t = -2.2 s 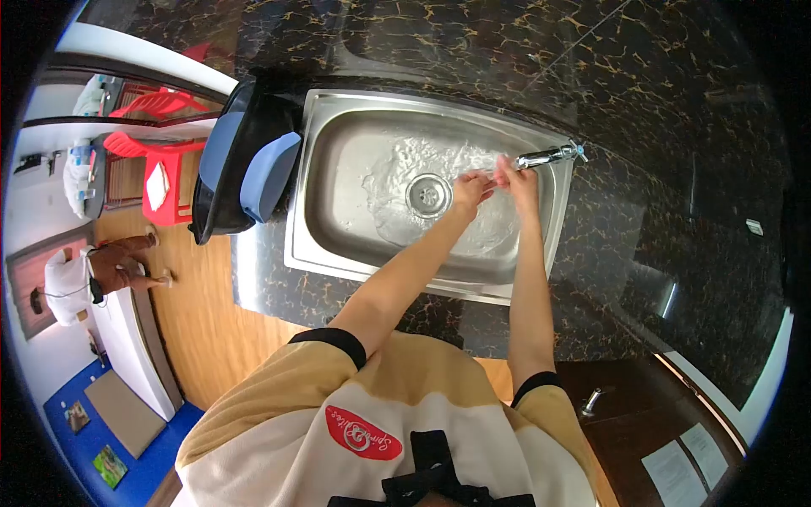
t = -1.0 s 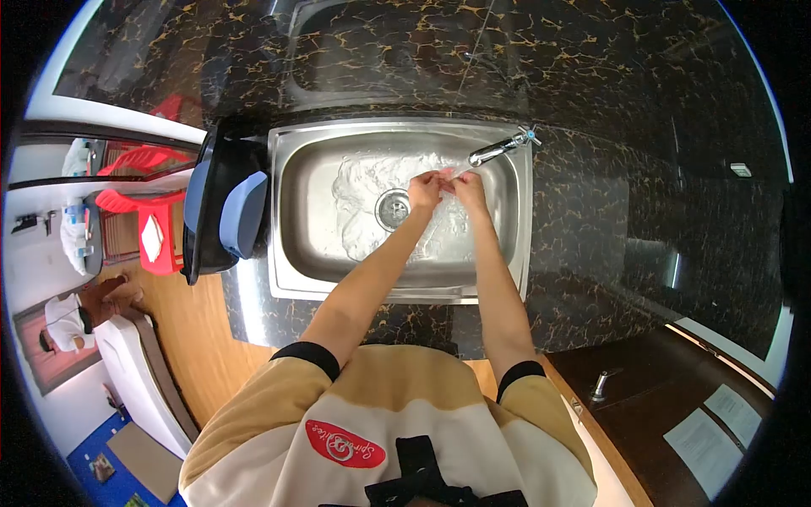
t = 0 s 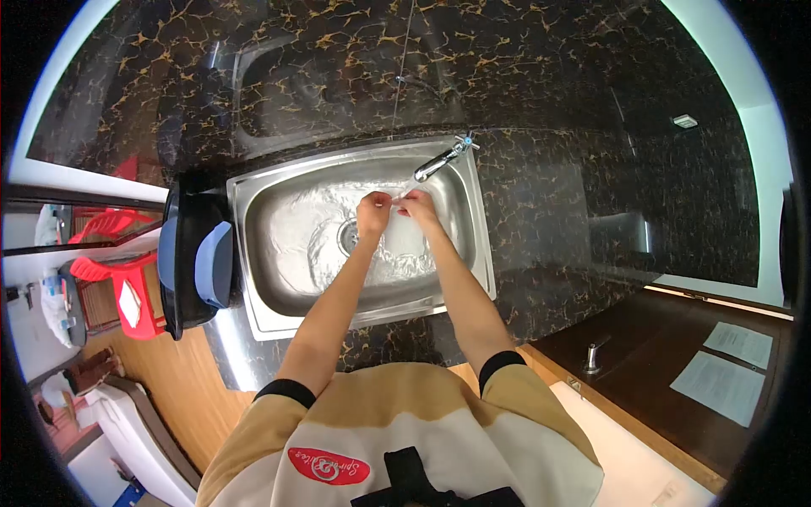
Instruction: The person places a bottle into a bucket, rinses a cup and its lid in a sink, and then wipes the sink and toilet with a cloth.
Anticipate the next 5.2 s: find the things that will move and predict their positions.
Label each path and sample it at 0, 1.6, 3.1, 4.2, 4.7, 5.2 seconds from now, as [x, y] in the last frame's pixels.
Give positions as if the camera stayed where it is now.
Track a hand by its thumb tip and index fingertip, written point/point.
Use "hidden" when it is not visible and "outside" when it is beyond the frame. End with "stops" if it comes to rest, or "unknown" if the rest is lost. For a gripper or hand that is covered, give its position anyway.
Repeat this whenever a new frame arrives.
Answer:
white wiping cloth: hidden hidden outside [562, 436] [551, 430] [560, 444]
left hand: [386, 199]/[387, 196] [378, 371]/[388, 354] outside [564, 435]/[565, 432] [550, 431]/[549, 429] [558, 447]/[559, 445]
right hand: [393, 201]/[397, 197] [487, 398]/[492, 386] outside outside [522, 505]/[519, 506] outside/[520, 506]

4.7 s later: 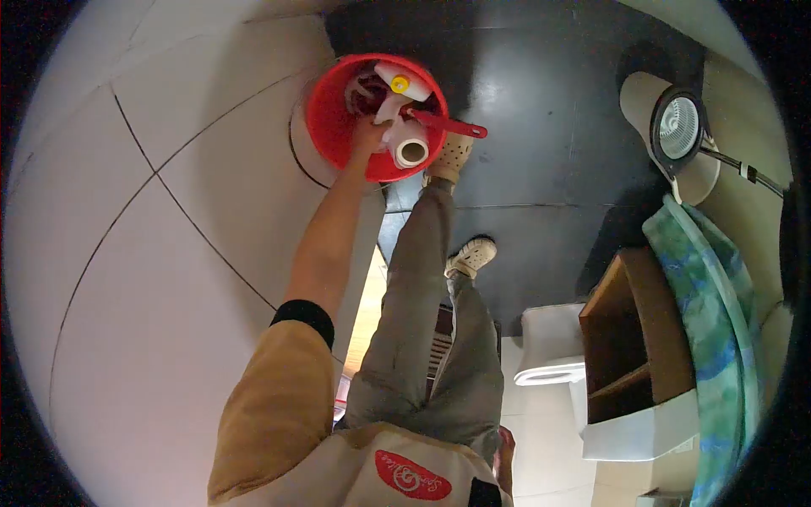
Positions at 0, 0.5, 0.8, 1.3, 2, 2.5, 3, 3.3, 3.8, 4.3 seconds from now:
green and yellow patterned cloth: hidden hidden hidden hidden [618, 505] [636, 493] [660, 479] [649, 493] [660, 460] [657, 456]
white wiping cloth: [389, 115] [395, 160] [416, 158] [453, 187] hidden hidden hidden [494, 290] stops
white faucet lever: [684, 391] [684, 391] [684, 391] [684, 391] [684, 391] [684, 391] [687, 401] [685, 411] [681, 425] [681, 425]
left hand: [392, 123]/[385, 119] [402, 192]/[395, 176] [420, 176]/[398, 154] [467, 232]/[450, 206] outside [638, 490]/[641, 489] [670, 477]/[674, 474] [653, 492]/[657, 488] [666, 481]/[668, 479] [661, 480]/[662, 478]
right hand: [499, 431]/[497, 429] [500, 439]/[499, 433] [508, 439]/[505, 434] [523, 455]/[516, 450] [544, 487]/[546, 485] [631, 490]/[637, 488] [673, 468]/[675, 465] [667, 471]/[672, 468] [651, 461]/[660, 460] [648, 456]/[656, 452]

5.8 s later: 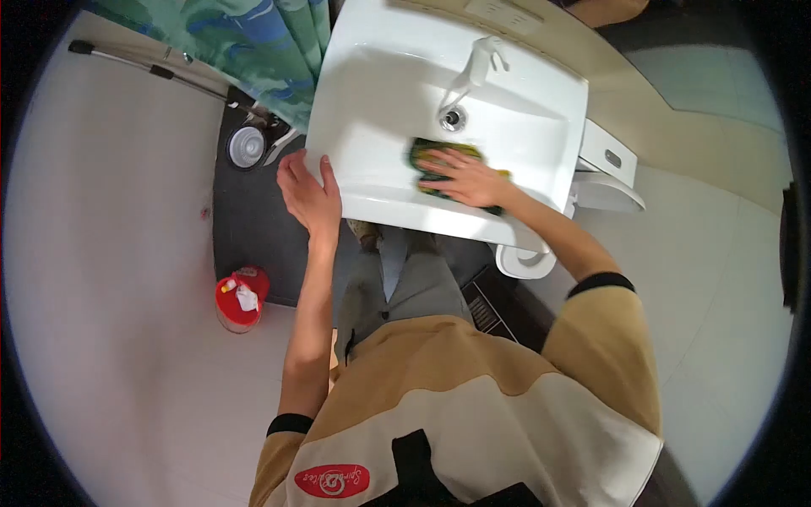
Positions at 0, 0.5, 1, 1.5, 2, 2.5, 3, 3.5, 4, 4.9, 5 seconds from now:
green and yellow patterned cloth: [450, 169] [407, 209] [520, 238] [522, 241] [470, 141] [588, 119] [602, 78] [574, 139] [364, 143] [455, 96] [519, 120]
white faucet lever: [492, 52] [492, 52] [492, 52] [492, 52] [492, 52] [498, 30] [494, 36] stops
left hand: [323, 158]/[302, 150] [303, 180]/[283, 173] [315, 174]/[298, 166] [344, 194]/[324, 185] [478, 94]/[461, 69] [539, 37]/[539, 22] [457, 60]/[460, 45] [400, 128]/[405, 121] [339, 188]/[343, 180] [357, 158]/[317, 151] [355, 159]/[312, 154]
right hand: [444, 193]/[418, 183] [377, 215]/[363, 197] [457, 243]/[476, 228] [502, 256]/[503, 237] [455, 179]/[472, 135] [580, 130]/[590, 121] [588, 74]/[604, 63] [566, 151]/[580, 130] [380, 171]/[371, 134] [454, 118]/[456, 85] [508, 140]/[517, 112]

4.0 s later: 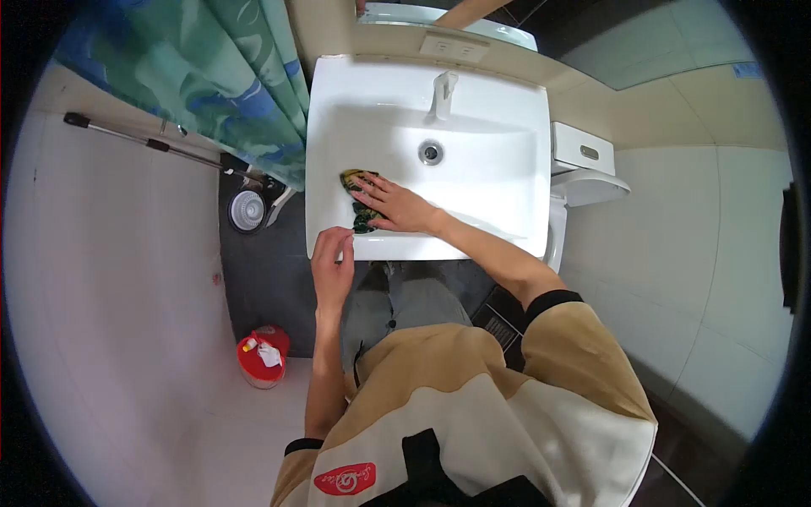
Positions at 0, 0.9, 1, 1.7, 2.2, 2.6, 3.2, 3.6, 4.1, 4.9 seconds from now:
green and yellow patterned cloth: [361, 199] [429, 143] [487, 149] [529, 131] [423, 66] [446, 95] [403, 187] [467, 195] [512, 183] [362, 112]
left hand: [349, 239]/[351, 233] [358, 212]/[324, 212] [357, 214]/[321, 215] [357, 189]/[317, 184] [351, 179]/[324, 170] [347, 178]/[316, 167] [345, 190]/[315, 178] [340, 190]/[310, 181] [353, 183]/[324, 181] [342, 179]/[315, 184]
right hand: [379, 220]/[365, 189] [432, 161]/[428, 132] [482, 168]/[484, 142] [522, 132]/[522, 128] [422, 69]/[445, 96] [442, 86]/[462, 106] [449, 180]/[450, 164] [470, 204]/[458, 194] [525, 180]/[511, 170] [365, 127]/[373, 110]

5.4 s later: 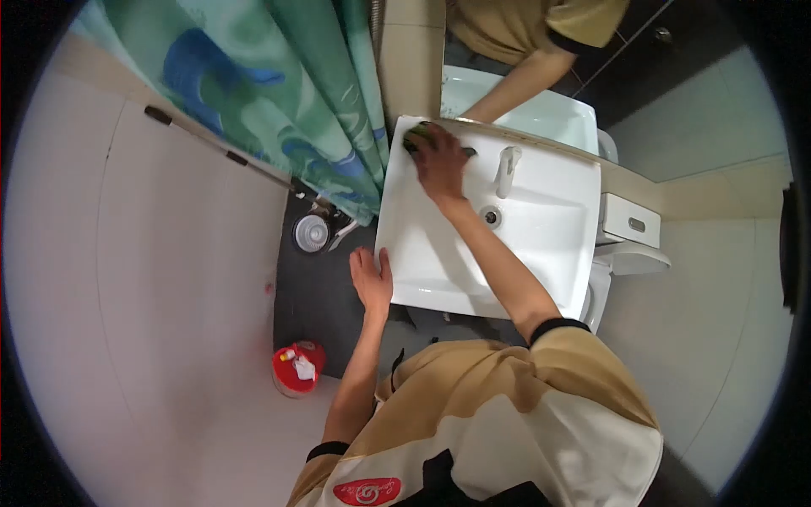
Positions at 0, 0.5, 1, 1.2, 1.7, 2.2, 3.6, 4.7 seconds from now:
green and yellow patterned cloth: [424, 141] [388, 121] [460, 144] [455, 163] [491, 222] [517, 212] [507, 216] [518, 193]
white faucet lever: [509, 158] [509, 158] [509, 158] [509, 158] [509, 158] [524, 151] stops
left hand: [382, 251]/[372, 252] [357, 236]/[350, 232] [363, 232]/[363, 224] [362, 240]/[362, 233] [473, 233]/[467, 206] [518, 199]/[509, 197] [494, 200]/[478, 202] [513, 169]/[507, 183]
right hand: [420, 158]/[416, 142] [389, 138]/[382, 119] [452, 167]/[447, 137] [463, 192]/[451, 162] [514, 218]/[521, 204] [553, 174]/[561, 157] [509, 208]/[508, 202] [526, 208]/[528, 216]

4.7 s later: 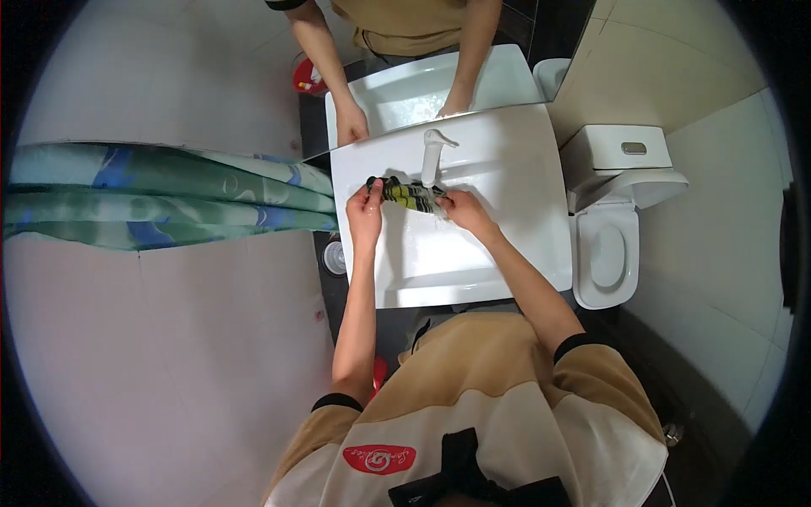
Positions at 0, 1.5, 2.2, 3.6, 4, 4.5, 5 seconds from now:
green and yellow patterned cloth: [408, 195] [459, 208] [388, 210] [445, 199] [397, 193] [432, 196] [426, 199]
left hand: [376, 182]/[383, 195] [434, 189]/[432, 186] [359, 199]/[358, 193] [426, 190]/[427, 191] [373, 178]/[378, 177] [418, 191]/[429, 187] [411, 177]/[418, 180]
right hand: [438, 200]/[449, 206] [449, 204]/[450, 191] [398, 229]/[401, 206] [457, 198]/[457, 180] [422, 179]/[414, 179] [415, 192]/[426, 191] [446, 174]/[439, 178]

